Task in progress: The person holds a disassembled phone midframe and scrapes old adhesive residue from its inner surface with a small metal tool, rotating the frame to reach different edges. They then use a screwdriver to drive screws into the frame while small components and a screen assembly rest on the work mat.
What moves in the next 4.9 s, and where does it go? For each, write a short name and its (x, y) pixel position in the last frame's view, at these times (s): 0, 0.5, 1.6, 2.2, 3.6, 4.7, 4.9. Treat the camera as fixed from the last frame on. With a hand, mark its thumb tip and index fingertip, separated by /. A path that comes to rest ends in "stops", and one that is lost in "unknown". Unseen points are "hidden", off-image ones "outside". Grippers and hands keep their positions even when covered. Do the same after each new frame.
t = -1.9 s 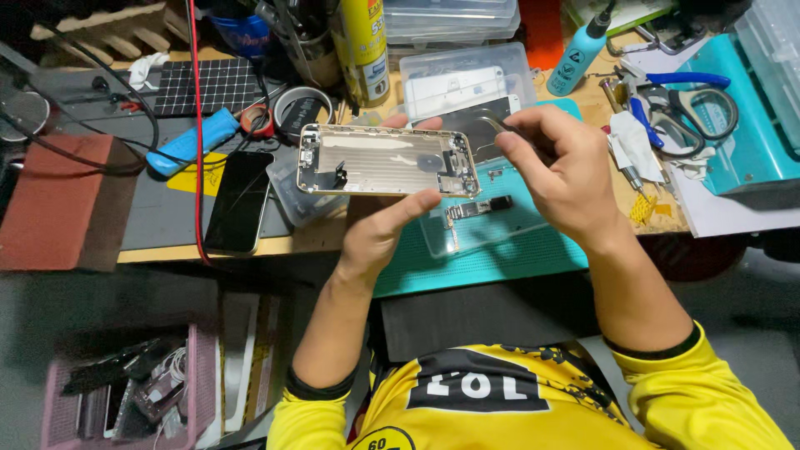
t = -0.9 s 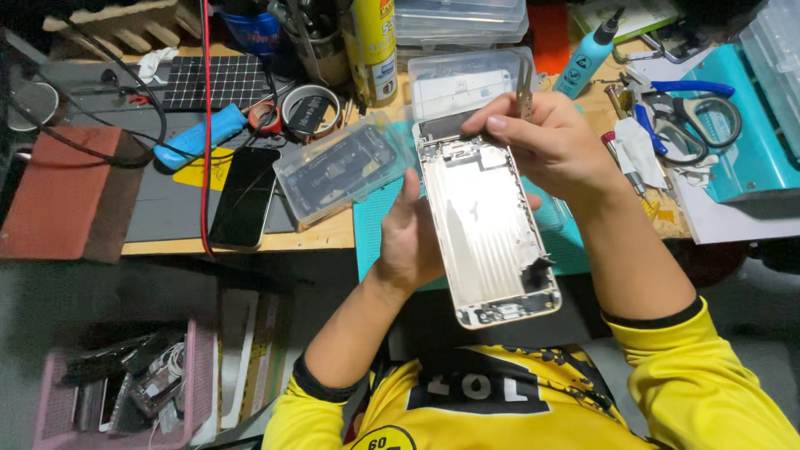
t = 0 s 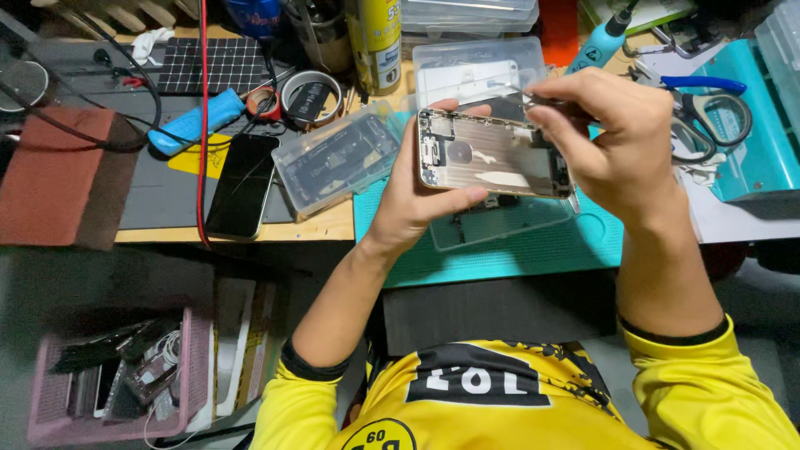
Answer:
gold phone midframe: (494, 155) (488, 161) (483, 156) (483, 154) (494, 171) stops
curved metal tweezers: (548, 103) (511, 128) (491, 151) (495, 152) (499, 153) (479, 160) (479, 160)
left hand: (481, 196)/(458, 108) (490, 212)/(463, 116) (493, 206)/(455, 111) (495, 205)/(451, 116) (491, 222)/(465, 130) (493, 216)/(467, 121) (493, 215)/(465, 126)
right hand: (539, 108)/(541, 95) (512, 136)/(513, 116) (500, 153)/(491, 148) (504, 155)/(493, 152) (508, 157)/(505, 148) (492, 161)/(483, 158) (490, 161)/(482, 157)

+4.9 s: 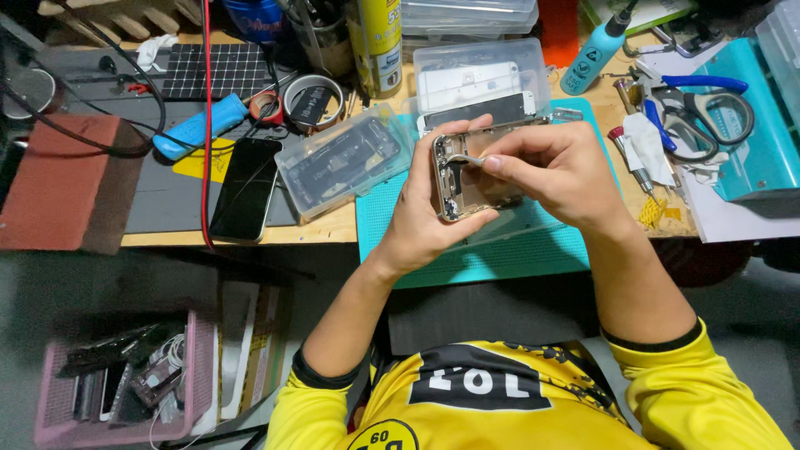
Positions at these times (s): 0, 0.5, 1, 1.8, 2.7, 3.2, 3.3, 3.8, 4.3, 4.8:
gold phone midframe: (494, 169) (491, 164) (491, 161) (489, 159) (488, 158) (486, 155) (484, 155) (472, 149) (467, 142) (416, 127)
curved metal tweezers: (482, 162) (480, 163) (476, 165) (480, 160) (475, 164) (499, 147) (497, 149) (521, 159) (502, 166) (536, 147)
small black flex cable: (456, 177) (456, 177) (456, 177) (453, 170) (452, 174) (475, 173) (483, 179) (467, 172) (466, 168) (497, 149)
left hand: (496, 217)/(467, 129) (494, 214)/(463, 124) (497, 210)/(464, 120) (496, 208)/(462, 121) (492, 206)/(458, 121) (494, 205)/(453, 118) (495, 207)/(453, 118) (479, 194)/(436, 114) (479, 193)/(428, 122) (429, 170)/(367, 107)
right hand: (493, 163)/(485, 160) (491, 165)/(483, 163) (486, 166)/(478, 165) (491, 160)/(483, 159) (486, 164)/(478, 164) (508, 151)/(502, 146) (509, 153)/(502, 148) (532, 161)/(532, 154) (512, 169)/(509, 168) (548, 147)/(550, 151)

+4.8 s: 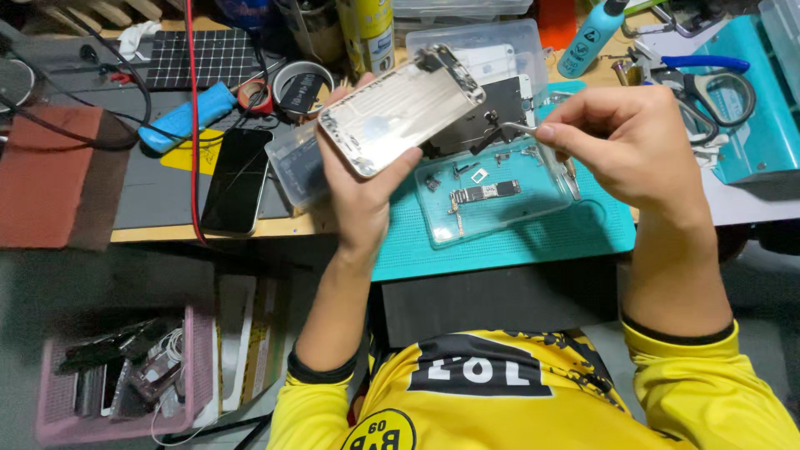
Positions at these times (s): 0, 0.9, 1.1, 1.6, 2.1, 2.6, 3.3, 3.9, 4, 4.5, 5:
gold phone midframe: (401, 110) (394, 107) (419, 112) (447, 127) (451, 141) (427, 158) (443, 146) (476, 161) (481, 181) (417, 154) (440, 157)
curved metal tweezers: (532, 130) (528, 109) (552, 77) (579, 80) (557, 84) (515, 111) (558, 89) (559, 58) (544, 70) (548, 129) (523, 159)
small black flex cable: (489, 132) (459, 175) (459, 175) (459, 175) hidden hidden hidden hidden hidden hidden hidden
left hand: (417, 156)/(348, 88) (395, 158)/(338, 75) (418, 166)/(368, 80) (438, 180)/(397, 84) (418, 165)/(404, 83) (379, 155)/(416, 96) (423, 180)/(398, 92) (368, 117)/(461, 120) (402, 121)/(491, 134) (362, 117)/(445, 108) (386, 118)/(474, 120)
right hand: (545, 131)/(548, 135) (540, 116)/(544, 115) (562, 84)/(565, 86) (543, 86)/(546, 57) (521, 109)/(506, 111) (501, 129)/(488, 107) (533, 100)/(530, 83) (529, 81)/(515, 73) (516, 90)/(502, 87) (539, 132)/(547, 122) (517, 162)/(526, 152)

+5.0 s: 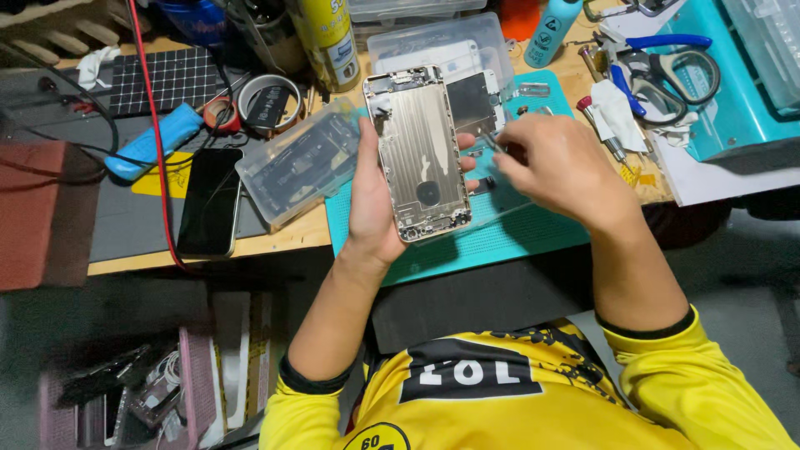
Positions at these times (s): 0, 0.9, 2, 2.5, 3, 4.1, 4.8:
gold phone midframe: (418, 154) (410, 171) (418, 181) (421, 202) (434, 215) (447, 224) (438, 219)
curved metal tweezers: (502, 149) (496, 162) (493, 187) stops
bronze precision screwdriver: (535, 152) (535, 152) (530, 122) (521, 96) hidden hidden hidden
left hand: (359, 119)/(449, 113) (347, 123)/(434, 115) (386, 125)/(449, 127) (399, 147)/(435, 98) (414, 162)/(451, 107) (427, 164)/(473, 159) (413, 160)/(459, 133)
right hand: (497, 152)/(506, 141) (499, 172)/(499, 159) (532, 132)/(546, 124) (548, 89)/(575, 57) (476, 131)/(504, 79) (449, 125)/(462, 55) (422, 131)/(424, 43)

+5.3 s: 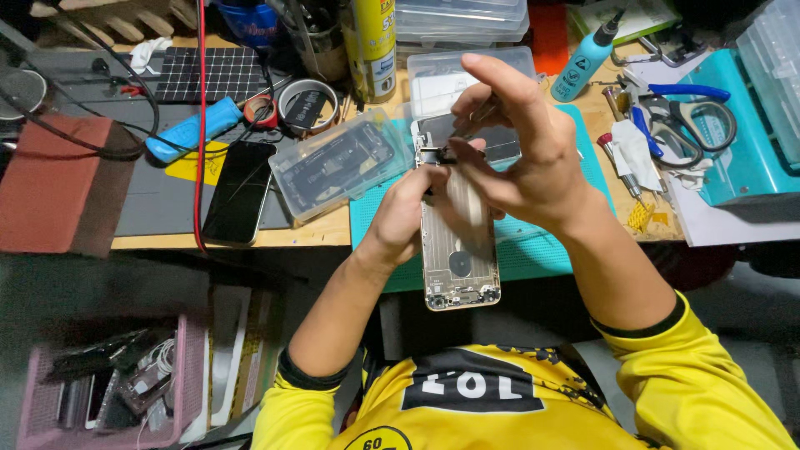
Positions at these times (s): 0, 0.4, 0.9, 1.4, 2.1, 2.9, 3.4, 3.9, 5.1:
gold phone midframe: (458, 230) (463, 227) (456, 217) (458, 216) (431, 215) (419, 214) (447, 221) (448, 222) (457, 223)
bronze precision screwdriver: (475, 119) (478, 108) (478, 105) (485, 106) (559, 96) (533, 114) (519, 120) (508, 128) (499, 106)
left hand: (441, 169)/(484, 157) (444, 170)/(486, 182) (438, 159)/(481, 167) (438, 162)/(451, 165) (413, 163)/(459, 162) (397, 160)/(447, 165) (433, 164)/(481, 159) (434, 167)/(481, 168) (438, 165)/(484, 161)
right hand: (453, 145)/(475, 64) (454, 143)/(470, 59) (456, 132)/(474, 57) (459, 132)/(491, 52) (521, 112)/(545, 72) (505, 130)/(511, 111) (490, 135)/(535, 73) (477, 139)/(508, 87) (468, 131)/(493, 53)

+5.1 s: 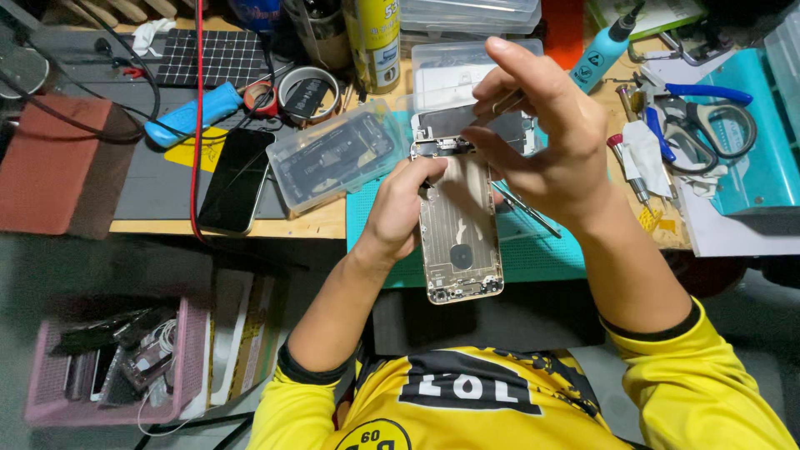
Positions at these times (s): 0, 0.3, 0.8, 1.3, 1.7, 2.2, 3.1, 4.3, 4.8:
gold phone midframe: (458, 220) (458, 217) (461, 218) (458, 221) (431, 209) (417, 202) (438, 212) (444, 211) (447, 211)
bronze precision screwdriver: (502, 106) (498, 98) (495, 95) (498, 100) (543, 95) (500, 126) (523, 138) (513, 136) (510, 125)
left hand: (441, 161)/(488, 159) (440, 159)/(486, 162) (442, 160)/(481, 159) (441, 160)/(487, 165) (420, 155)/(440, 143) (411, 146)/(416, 133) (436, 156)/(437, 144) (448, 163)/(440, 150) (450, 161)/(443, 143)
right hand: (471, 130)/(497, 53) (475, 126)/(498, 46) (468, 123)/(500, 43) (464, 137)/(507, 42) (502, 127)/(538, 64) (491, 139)/(494, 132) (492, 139)/(532, 99) (480, 144)/(515, 98) (491, 130)/(500, 77)

